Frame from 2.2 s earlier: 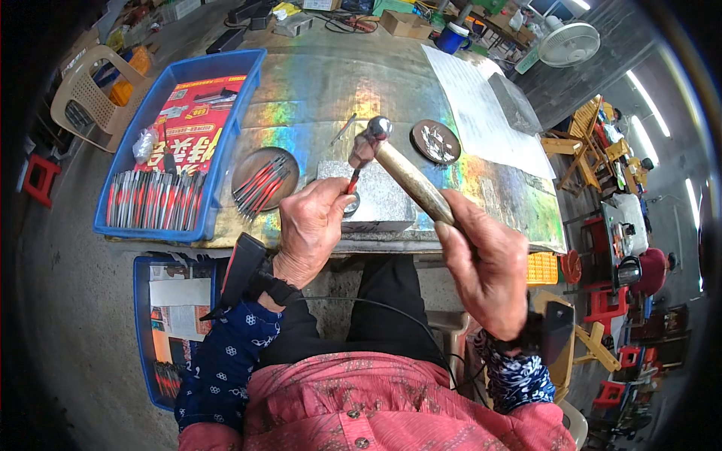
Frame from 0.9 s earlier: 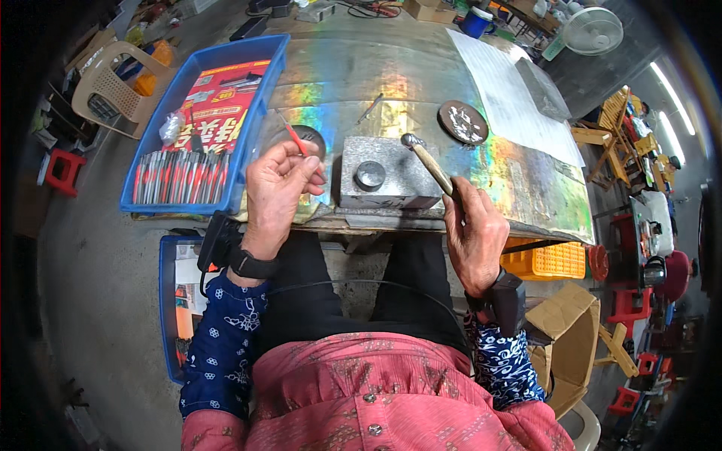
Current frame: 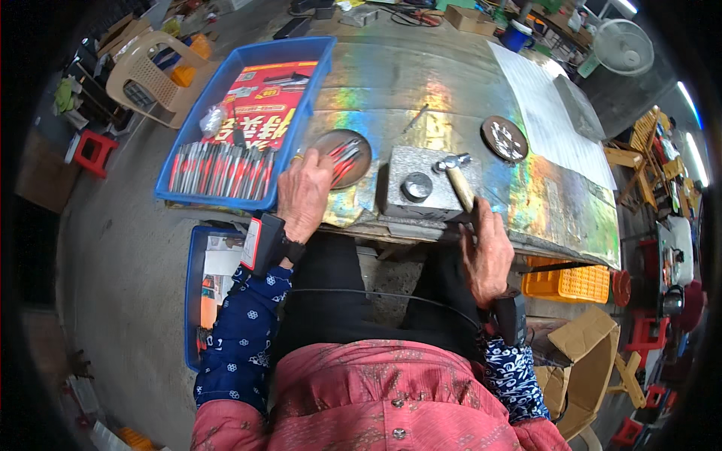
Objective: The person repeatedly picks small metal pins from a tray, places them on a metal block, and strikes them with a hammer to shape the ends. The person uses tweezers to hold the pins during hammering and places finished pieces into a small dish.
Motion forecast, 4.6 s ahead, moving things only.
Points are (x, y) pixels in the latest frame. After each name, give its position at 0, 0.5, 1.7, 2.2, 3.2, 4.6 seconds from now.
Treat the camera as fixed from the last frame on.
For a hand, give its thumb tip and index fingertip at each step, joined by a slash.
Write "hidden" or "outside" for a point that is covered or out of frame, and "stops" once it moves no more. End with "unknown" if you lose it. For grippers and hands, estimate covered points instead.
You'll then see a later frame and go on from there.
red-and-steel tweezers: hidden hidden hidden (298, 134) (386, 169) (390, 195)
left hand: (319, 170)/(326, 162) (264, 163)/(264, 146) (245, 171)/(240, 174) (305, 141)/(307, 131) (393, 186)/(392, 177) (399, 205)/(406, 197)
right hand: (467, 228)/(482, 196) (469, 227)/(482, 195) (525, 194)/(527, 186) (513, 172)/(515, 184) (502, 204)/(506, 206) (436, 231)/(435, 232)

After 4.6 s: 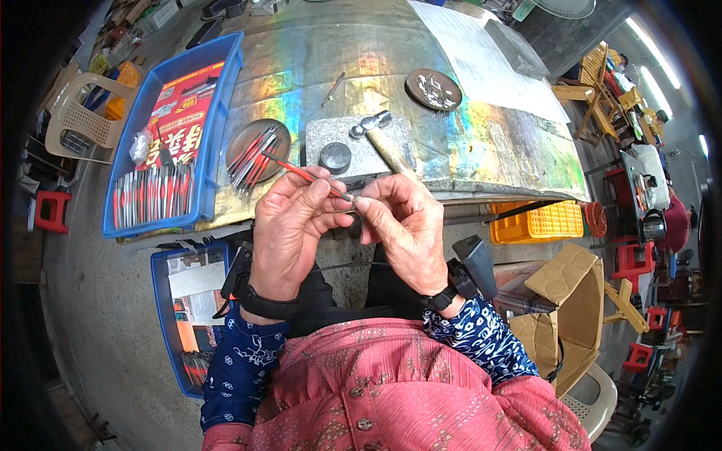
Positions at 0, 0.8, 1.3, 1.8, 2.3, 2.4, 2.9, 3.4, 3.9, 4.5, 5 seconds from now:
ball-peen hammer with wooden handle: (388, 150) (388, 150) (385, 150) (399, 145) (497, 94) (559, 89) (543, 52) (416, 117) (403, 145) (386, 149) (387, 150)
red-and-steel tweezers: (305, 175) (288, 153) (303, 130) (332, 141) (342, 138) (342, 138) (343, 137) (340, 136) (256, 138) (257, 153) hidden
left hand: (316, 182)/(323, 172) (309, 161)/(312, 154) (321, 143)/(322, 135) (334, 149)/(333, 142) (339, 151)/(337, 141) (340, 151)/(337, 142) (340, 152)/(338, 141) (336, 150)/(335, 140) (274, 145)/(280, 140) (244, 166)/(243, 159) (251, 163)/(247, 150)
right hand: (362, 200)/(363, 201) (370, 189)/(380, 179) (407, 198)/(411, 160) (420, 179)/(423, 145) (503, 200)/(517, 145) (511, 202)/(530, 140) (531, 170)/(534, 108) (453, 172)/(458, 141) (427, 183)/(429, 150) (399, 187)/(406, 155) (400, 188)/(407, 155)

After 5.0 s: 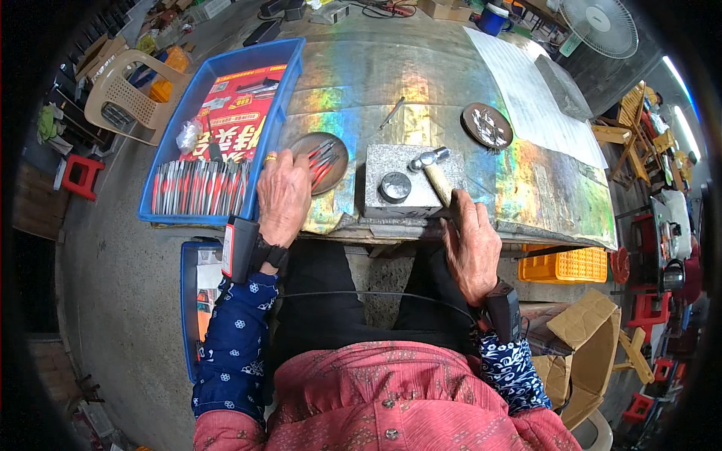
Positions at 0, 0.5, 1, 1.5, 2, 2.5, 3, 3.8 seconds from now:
bunch of red-and-steel tweezers: (318, 163) (320, 158) (321, 157) (296, 132) (283, 145) (195, 253) (156, 324) (213, 364)
left hand: (304, 174)/(302, 160) (313, 169)/(310, 161) (313, 159)/(308, 154) (328, 135)/(315, 125) (327, 131)/(314, 133) (143, 205)/(151, 214) (149, 278)/(154, 287) (239, 337)/(231, 337)
right hand: (448, 221)/(459, 191) (448, 223)/(458, 189) (448, 222)/(459, 189) (451, 218)/(460, 187) (451, 217)/(460, 186) (464, 202)/(470, 173) (416, 276)/(412, 254) (397, 344)/(393, 338)

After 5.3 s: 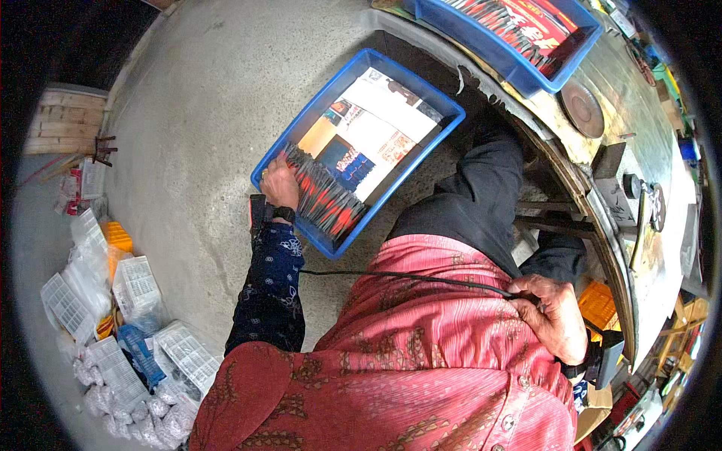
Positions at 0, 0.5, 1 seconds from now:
left hand: (290, 168)/(281, 156) (291, 169)/(279, 157) (297, 157)/(298, 148)

